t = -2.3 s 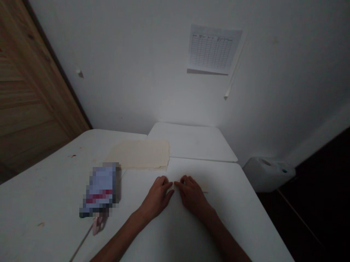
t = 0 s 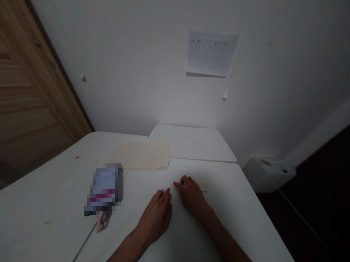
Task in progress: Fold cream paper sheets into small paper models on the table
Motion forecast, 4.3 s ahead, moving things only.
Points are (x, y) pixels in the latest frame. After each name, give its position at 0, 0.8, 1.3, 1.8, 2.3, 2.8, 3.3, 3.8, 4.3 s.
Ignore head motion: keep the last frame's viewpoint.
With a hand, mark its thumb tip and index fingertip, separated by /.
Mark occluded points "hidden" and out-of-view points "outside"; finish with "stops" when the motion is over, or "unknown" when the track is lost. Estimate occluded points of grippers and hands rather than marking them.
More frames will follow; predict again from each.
folded cream paper sheet: (184, 187) (185, 187) (186, 185) (189, 187) (192, 187) (192, 187) (194, 189) stops
left hand: (170, 206)/(176, 196) (169, 206)/(173, 197) (168, 205)/(170, 199) (182, 183)/(185, 182) (187, 185)/(189, 186) (187, 188)/(195, 185) (187, 191)/(194, 195) (189, 191)/(193, 196) (187, 190)/(191, 196)
right hand: (182, 189)/(173, 184) (181, 191)/(170, 187) (192, 182)/(190, 174) (198, 186)/(195, 177) (198, 185)/(195, 178) (198, 187)/(195, 186) (201, 190)/(196, 186) (202, 190)/(195, 183) (203, 191)/(196, 186)

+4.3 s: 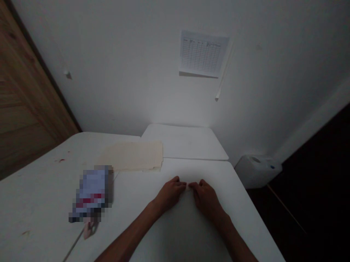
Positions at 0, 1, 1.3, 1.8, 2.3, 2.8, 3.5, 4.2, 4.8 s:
folded cream paper sheet: (186, 189) (186, 189) (188, 188) (177, 190) (177, 185) (177, 182) (179, 180) (183, 177) (180, 184)
left hand: (180, 190)/(184, 195) (181, 189)/(186, 192) (180, 189)/(186, 192) (170, 203)/(168, 190) (165, 195)/(165, 197) (164, 186)/(167, 180) (171, 183)/(170, 177) (176, 176)/(176, 174) (173, 179)/(176, 174)
right hand: (196, 190)/(190, 185) (195, 192)/(188, 190) (199, 193)/(195, 190) (193, 189)/(191, 192) (190, 190)/(189, 187) (190, 183)/(188, 183) (188, 182)/(186, 182) (186, 183)/(191, 169) (189, 182)/(186, 179)

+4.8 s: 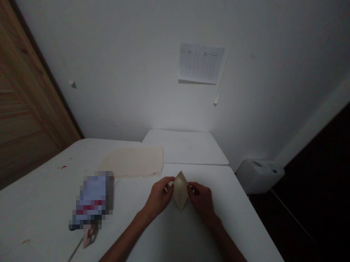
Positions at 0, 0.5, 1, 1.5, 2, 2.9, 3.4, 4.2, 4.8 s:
folded cream paper sheet: (180, 190) (181, 196) (182, 197) (183, 197) (184, 198) (179, 202) (181, 215) (181, 219) (183, 207)
left hand: (173, 185)/(176, 180) (168, 192)/(175, 187) (168, 200)/(183, 188) (167, 202)/(183, 193) (175, 208)/(186, 197) (176, 189)/(178, 189) (182, 196)/(183, 200) (182, 198)/(182, 207) (178, 192)/(179, 193)
right hand: (189, 187)/(187, 185) (194, 191)/(190, 189) (195, 194)/(190, 191) (194, 195)/(189, 192) (192, 193)/(190, 194) (187, 194)/(188, 190) (183, 192)/(182, 191) (184, 196)/(184, 198) (188, 187)/(188, 190)

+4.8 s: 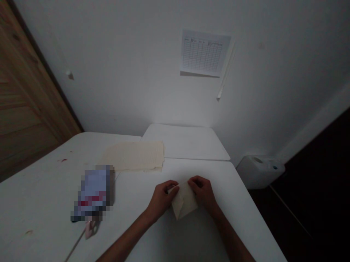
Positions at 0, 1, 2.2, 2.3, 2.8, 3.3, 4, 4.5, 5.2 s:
folded cream paper sheet: (184, 201) (180, 194) (182, 196) (182, 195) (184, 195) (186, 194) (183, 195) (184, 197) (184, 194)
left hand: (180, 187)/(180, 188) (171, 186)/(171, 185) (178, 191)/(184, 188) (178, 191)/(183, 189) (179, 191)/(182, 191) (181, 191)/(183, 190) (172, 210)/(183, 189) (178, 194)/(185, 186) (172, 203)/(182, 192)
right hand: (190, 181)/(189, 184) (188, 185)/(188, 183) (190, 189)/(184, 185) (191, 190)/(186, 187) (198, 197)/(193, 195) (201, 192)/(197, 190) (200, 194)/(196, 192) (194, 191)/(192, 187) (196, 194)/(191, 194)

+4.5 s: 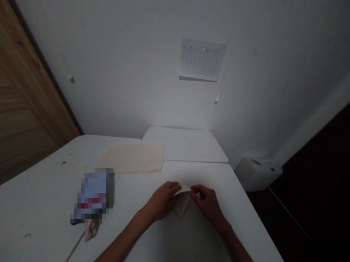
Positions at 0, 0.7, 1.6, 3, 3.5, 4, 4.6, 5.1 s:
left hand: (177, 197)/(183, 188) (171, 205)/(181, 195) (169, 205)/(174, 198) (177, 211)/(182, 209) (176, 204)/(179, 194) (167, 215)/(170, 202) (176, 205)/(183, 198) (176, 212)/(181, 200)
right hand: (192, 193)/(191, 189) (195, 196)/(190, 197) (186, 199)/(180, 198) (183, 196)/(182, 198) (182, 195)/(179, 190) (182, 195)/(178, 183) (183, 195)/(179, 184) (194, 202)/(189, 197)

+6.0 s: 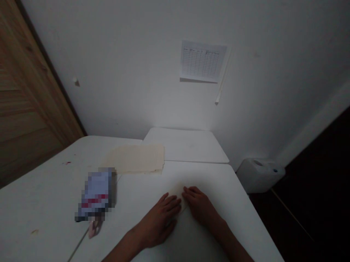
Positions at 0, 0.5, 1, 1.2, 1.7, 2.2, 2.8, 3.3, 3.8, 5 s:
left hand: (173, 222)/(186, 209) (173, 222)/(186, 207) (173, 223)/(185, 208) (176, 221)/(184, 206) (177, 209)/(183, 202) (174, 206)/(183, 196) (170, 199)/(171, 204) (170, 197)/(172, 202) (173, 205)/(179, 197) (170, 197)/(169, 201)
right hand: (189, 201)/(181, 197) (188, 202)/(179, 187) (189, 197)/(180, 184) (193, 200)/(183, 193) (193, 205)/(186, 198) (190, 203)/(183, 198) (194, 198)/(189, 197) (193, 196)/(188, 194) (195, 199)/(190, 200) (194, 197)/(193, 192)

